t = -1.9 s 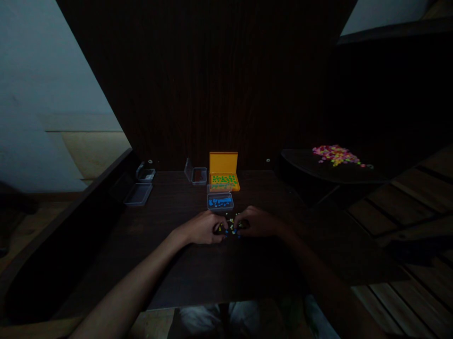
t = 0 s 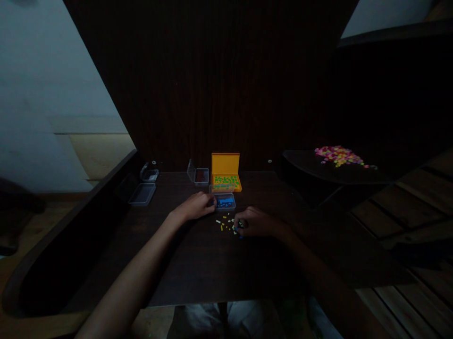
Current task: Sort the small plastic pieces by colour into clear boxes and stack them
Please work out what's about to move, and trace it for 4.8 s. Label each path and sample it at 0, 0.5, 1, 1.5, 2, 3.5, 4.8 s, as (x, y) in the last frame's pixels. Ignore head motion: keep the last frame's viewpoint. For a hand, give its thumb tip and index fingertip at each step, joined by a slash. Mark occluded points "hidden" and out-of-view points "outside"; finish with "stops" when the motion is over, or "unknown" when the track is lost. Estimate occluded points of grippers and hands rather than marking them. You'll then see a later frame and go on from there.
left hand: (214, 207)/(215, 207) (213, 205)/(214, 206) (212, 204)/(215, 205) (208, 200)/(211, 196) (218, 209)/(216, 193) (232, 231)/(234, 231) (221, 208)/(224, 209)
right hand: (240, 233)/(237, 229) (240, 232)/(237, 229) (240, 232)/(237, 230) (241, 231)/(237, 229) (240, 229)/(236, 226) (243, 225)/(241, 227) (235, 206)/(232, 208)

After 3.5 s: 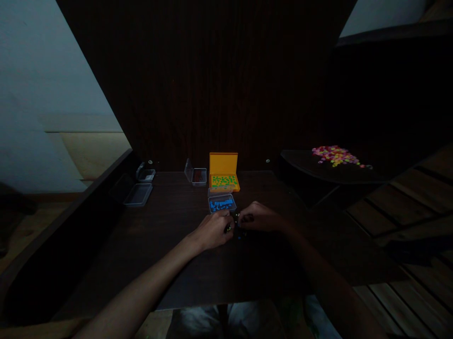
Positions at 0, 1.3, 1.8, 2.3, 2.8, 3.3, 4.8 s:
left hand: (230, 231)/(232, 231) (219, 208)/(222, 209) (214, 202)/(216, 202) (218, 202)/(220, 202) (213, 202)/(218, 200) (222, 215)/(226, 213) (218, 205)/(220, 200)
right hand: (241, 225)/(239, 227) (233, 206)/(230, 207) (232, 206)/(228, 207) (233, 206)/(230, 208) (234, 205)/(230, 207) (241, 212)/(237, 214) (245, 235)/(241, 234)

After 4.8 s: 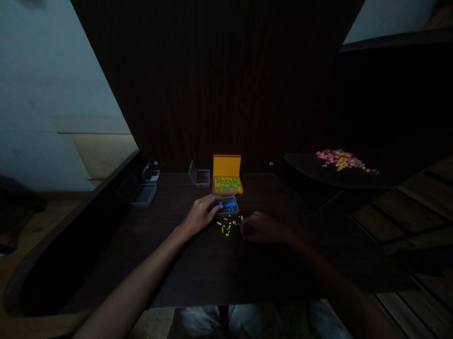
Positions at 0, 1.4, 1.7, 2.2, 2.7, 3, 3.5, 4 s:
left hand: (221, 207)/(223, 202) (221, 202)/(221, 198) (223, 201)/(219, 196) (216, 199)/(217, 193) (217, 210)/(219, 203) stops
right hand: (248, 238)/(243, 237) (229, 202)/(224, 200) (224, 202)/(218, 200) (226, 201)/(223, 199) (229, 203)/(227, 201) (228, 202)/(227, 201) (231, 201)/(228, 201) (235, 203)/(228, 202)

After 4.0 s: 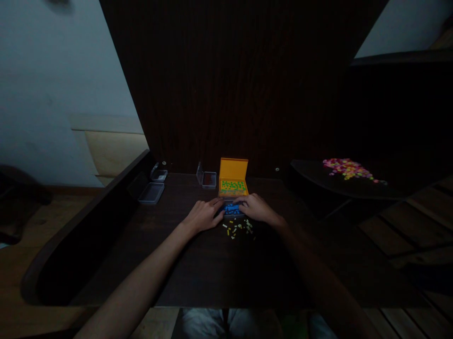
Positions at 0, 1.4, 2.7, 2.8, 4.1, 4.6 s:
right hand: (241, 207)/(233, 205) (242, 217)/(235, 207) stops

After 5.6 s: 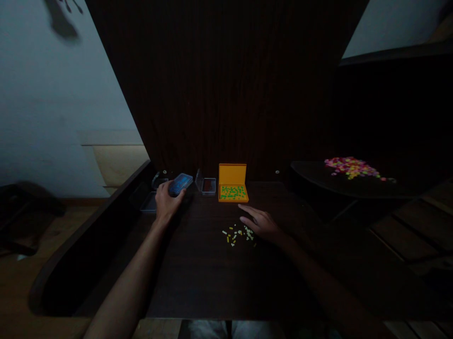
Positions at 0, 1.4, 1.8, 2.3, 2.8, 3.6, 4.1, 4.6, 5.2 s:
clear box of blue pieces: (180, 185) (193, 187) stops
clear box with white label: (159, 179) (159, 179) (159, 179) (162, 180) (170, 177) (190, 169) (241, 201) (238, 208) (236, 205)
left hand: (183, 189)/(175, 182) (195, 194)/(188, 185) (192, 195)/(186, 184) (168, 190)/(162, 186) unknown
right hand: (242, 219)/(237, 206) (241, 220)/(235, 210) (241, 220)/(236, 211) (241, 219)/(235, 211) (241, 219)/(236, 211) (242, 217)/(236, 209) (245, 208)/(243, 196) (245, 208)/(241, 203) (243, 210)/(238, 201)

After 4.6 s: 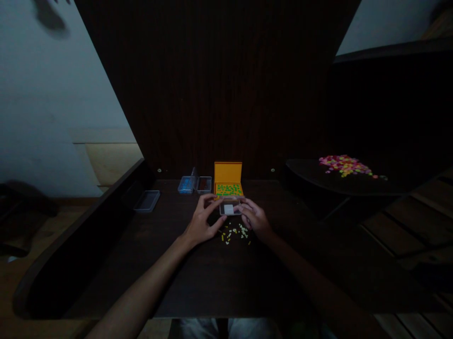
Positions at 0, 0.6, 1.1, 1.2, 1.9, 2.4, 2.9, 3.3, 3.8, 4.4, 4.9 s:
clear box with white label: (230, 206) (228, 203) (216, 197) (217, 197) (218, 199) (233, 210) (221, 202) stops
left hand: (224, 218)/(225, 200) (226, 216)/(220, 193) (217, 207)/(208, 188) (218, 207)/(209, 188) (219, 209)/(211, 190) (233, 222)/(228, 199) (222, 211)/(214, 193) stops
right hand: (239, 206)/(236, 201) (238, 208)/(233, 200) (230, 227)/(225, 226) (228, 228)/(224, 227) (227, 224)/(225, 225) (235, 210)/(232, 211) (224, 239)/(225, 236) (224, 239)/(226, 235) (225, 237)/(225, 237) stops

